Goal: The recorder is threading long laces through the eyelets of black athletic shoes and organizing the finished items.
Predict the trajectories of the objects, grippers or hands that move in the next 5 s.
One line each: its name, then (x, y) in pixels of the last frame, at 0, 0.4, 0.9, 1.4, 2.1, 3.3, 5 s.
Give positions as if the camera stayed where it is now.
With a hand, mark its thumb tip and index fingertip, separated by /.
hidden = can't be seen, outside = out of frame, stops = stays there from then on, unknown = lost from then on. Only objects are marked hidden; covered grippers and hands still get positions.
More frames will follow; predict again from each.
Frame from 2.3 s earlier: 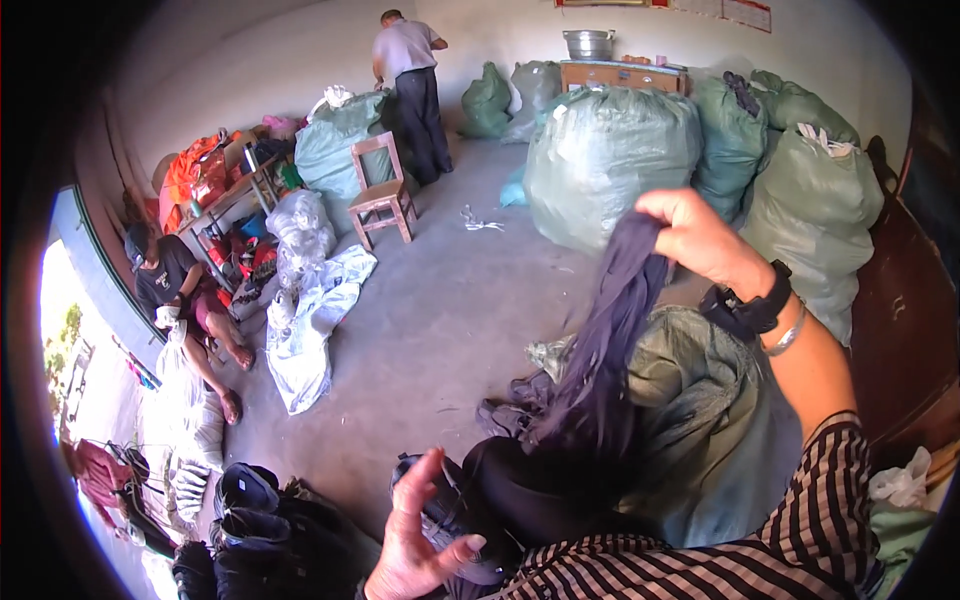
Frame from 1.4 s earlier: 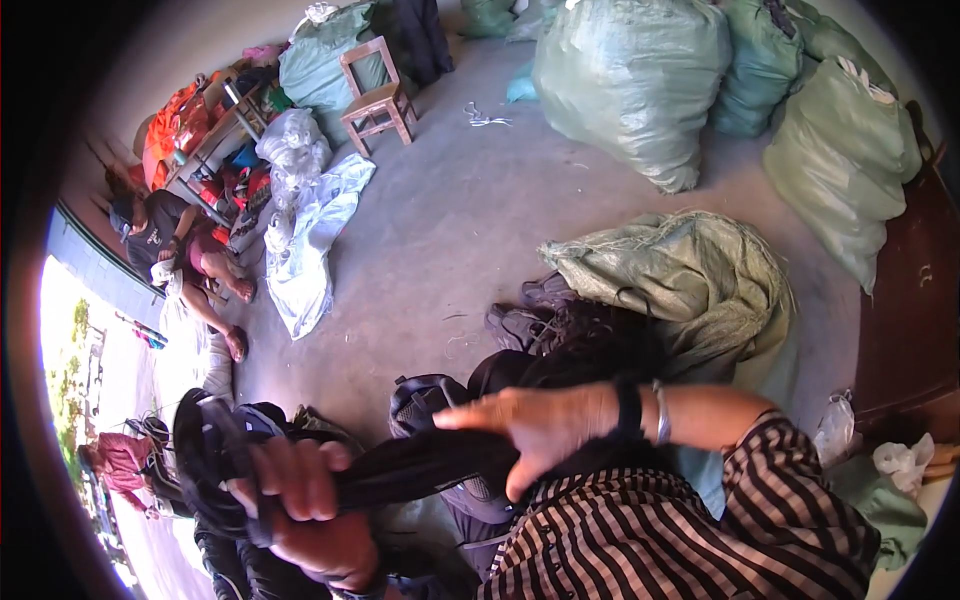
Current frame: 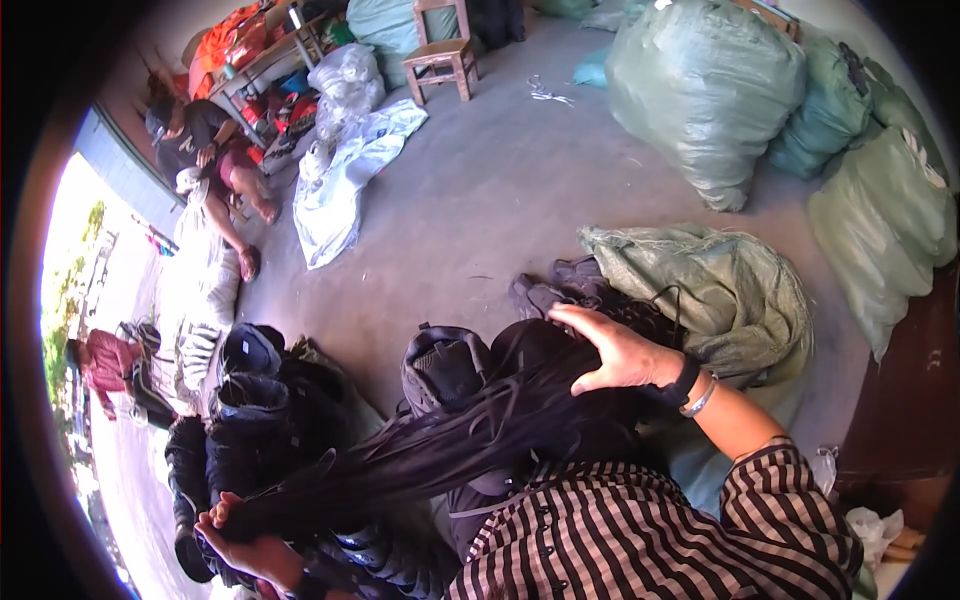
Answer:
bundle of long dark shoelaces: (413, 454) (483, 447) (534, 420) (449, 416) (408, 426) (408, 525) (374, 564)
left hand: (197, 519)/(209, 514) (415, 483)/(397, 447) (478, 494)/(458, 444) (395, 532)/(356, 501) (233, 531)/(207, 512) outside (305, 544)/(306, 540)
right hand: (576, 388)/(556, 310) (623, 412)/(598, 373) (618, 338)/(606, 315) (562, 332)/(551, 301) (624, 309)/(629, 280) (546, 466)/(490, 399) (708, 325)/(695, 315)

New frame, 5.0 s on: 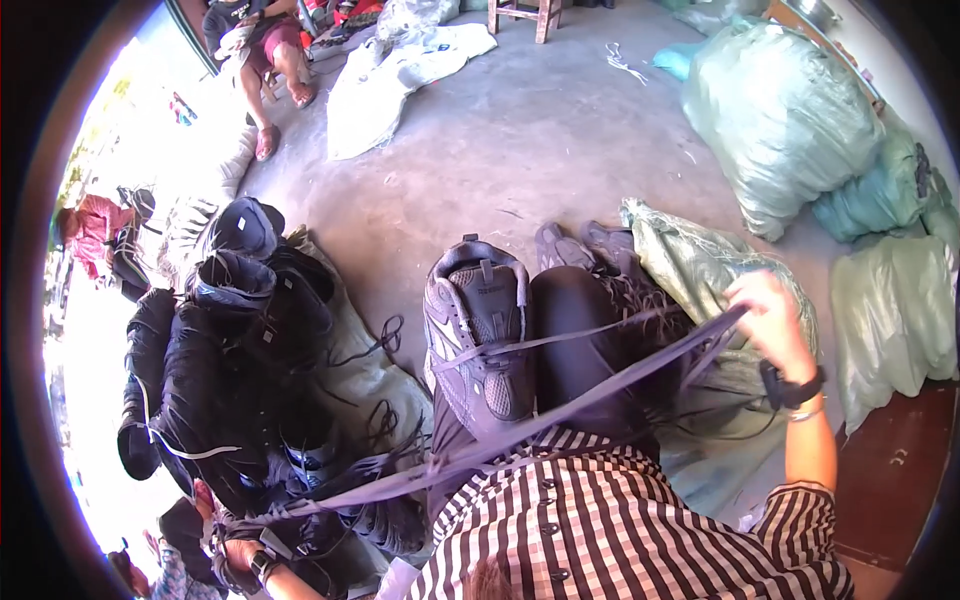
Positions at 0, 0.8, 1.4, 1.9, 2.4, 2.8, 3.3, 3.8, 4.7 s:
bundle of long dark shoelaces: (338, 502) (273, 456) (338, 461) (283, 465) (282, 467) (286, 495) (367, 442) (416, 437) (211, 500)
left hand: (255, 456)/(256, 452) (222, 512)/(222, 500) (352, 462)/(339, 419) (271, 460)/(252, 446) (244, 498)/(233, 493) (266, 529)/(261, 518) (427, 478)/(417, 445) (447, 452)/(442, 418) (217, 502)/(202, 494)

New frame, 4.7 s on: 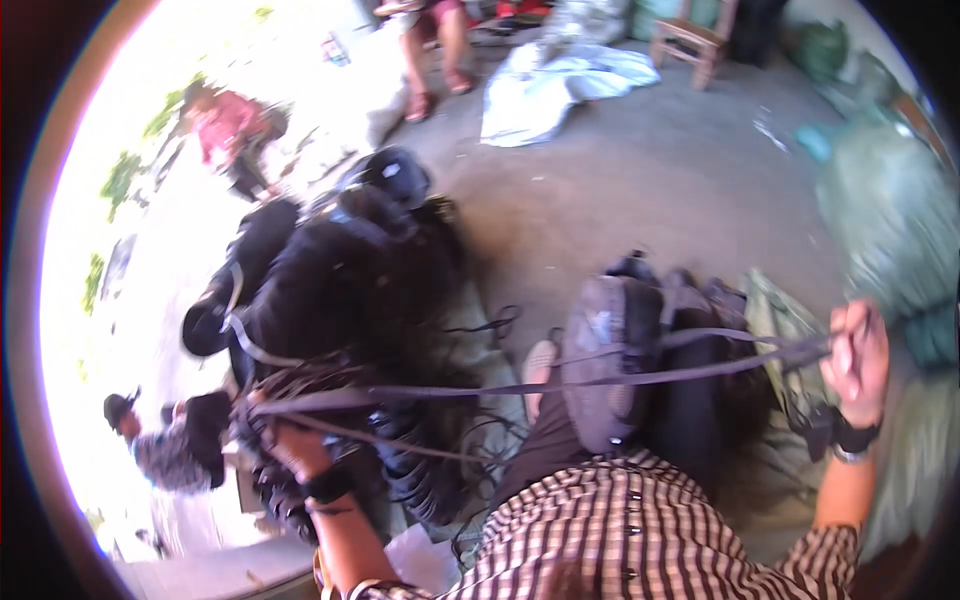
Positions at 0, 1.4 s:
bundle of long dark shoelaces: (307, 393) (290, 434)
left hand: (280, 400)/(266, 387) (279, 472)/(262, 464)
right hand: (870, 319)/(859, 310) (563, 474)/(522, 430)

